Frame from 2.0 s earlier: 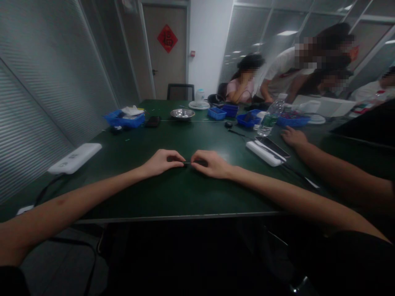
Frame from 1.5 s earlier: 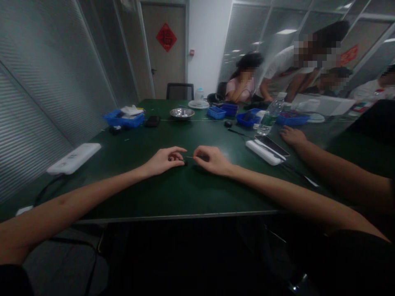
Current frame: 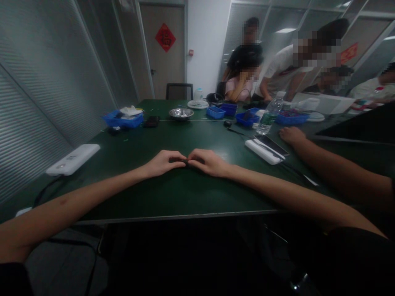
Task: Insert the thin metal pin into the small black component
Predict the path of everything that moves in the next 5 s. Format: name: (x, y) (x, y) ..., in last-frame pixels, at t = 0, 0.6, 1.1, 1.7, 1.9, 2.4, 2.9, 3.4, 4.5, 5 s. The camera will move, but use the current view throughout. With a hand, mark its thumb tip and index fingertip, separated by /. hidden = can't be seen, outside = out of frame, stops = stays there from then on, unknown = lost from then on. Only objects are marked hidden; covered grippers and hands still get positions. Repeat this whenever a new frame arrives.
thin metal pin: (187, 160) (193, 150) (192, 151) (192, 152) stops
small black component: (185, 164) (185, 159) (186, 160) (185, 163) (183, 161) (174, 150) (176, 158) (134, 138) (123, 137) (123, 137)
left hand: (185, 166)/(189, 162) (184, 159)/(185, 159) (184, 162)/(187, 162) (183, 167)/(186, 165) (180, 163)/(183, 161) (173, 153)/(176, 147) (176, 159)/(179, 157) (135, 140)/(135, 138) (128, 140)/(123, 138) (127, 140)/(122, 138)
right hand: (191, 163)/(189, 162) (198, 150)/(197, 152) (196, 151)/(196, 153) (197, 152)/(196, 154) stops

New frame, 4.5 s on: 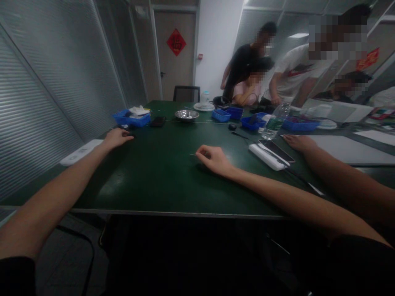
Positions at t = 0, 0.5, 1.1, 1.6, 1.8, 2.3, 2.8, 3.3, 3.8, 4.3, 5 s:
left hand: (134, 138)/(130, 135) (133, 138)/(129, 135) (130, 138)/(131, 136) (130, 136)/(131, 134) (130, 136)/(131, 134) (132, 138)/(132, 133) (133, 137)/(132, 133) (132, 136)/(133, 133) (136, 134)/(135, 129) (136, 135)/(135, 128) (134, 132)/(133, 126)

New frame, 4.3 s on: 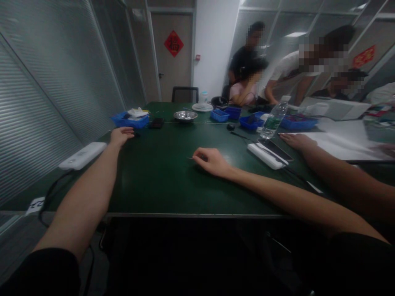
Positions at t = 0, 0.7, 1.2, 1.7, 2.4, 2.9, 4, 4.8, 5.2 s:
thin metal pin: (191, 158) (191, 159) (190, 158) (191, 156) (203, 148) (203, 152) (205, 144) stops
small black component: (136, 135) (136, 135) (136, 135) (144, 134) (197, 153) (198, 153) (193, 151) (138, 138) (138, 138)
left hand: (135, 137)/(134, 130) (133, 134)/(132, 128) (133, 134)/(132, 128) (146, 133)/(146, 132) (197, 156)/(200, 151) (197, 155)/(199, 151) (192, 154)/(195, 150) (133, 140)/(135, 137) (130, 136)/(129, 135)
right hand: (195, 159)/(194, 160) (195, 159)/(194, 160) (195, 159)/(194, 160) (195, 157)/(195, 158) (208, 150)/(207, 150) (208, 154)/(206, 152) (209, 147)/(208, 145) stops

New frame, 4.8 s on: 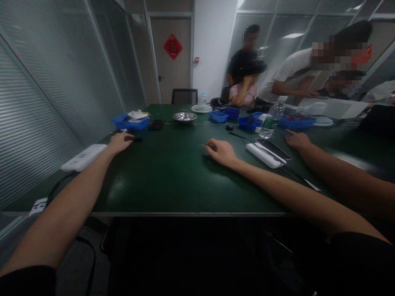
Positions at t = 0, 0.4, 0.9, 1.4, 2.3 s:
thin metal pin: (204, 146) (204, 146) (204, 146) (204, 147) (195, 154)
small black component: (138, 140) (138, 140) (140, 139) (141, 140) (185, 156)
left hand: (134, 142)/(135, 138) (131, 137)/(129, 136) (140, 139)/(141, 136) (140, 140)/(139, 135) (182, 158)/(184, 154)
right hand: (207, 148)/(207, 147) (207, 148)/(207, 147) (207, 148)/(207, 147) (206, 149)/(206, 148) (201, 157)/(199, 155)

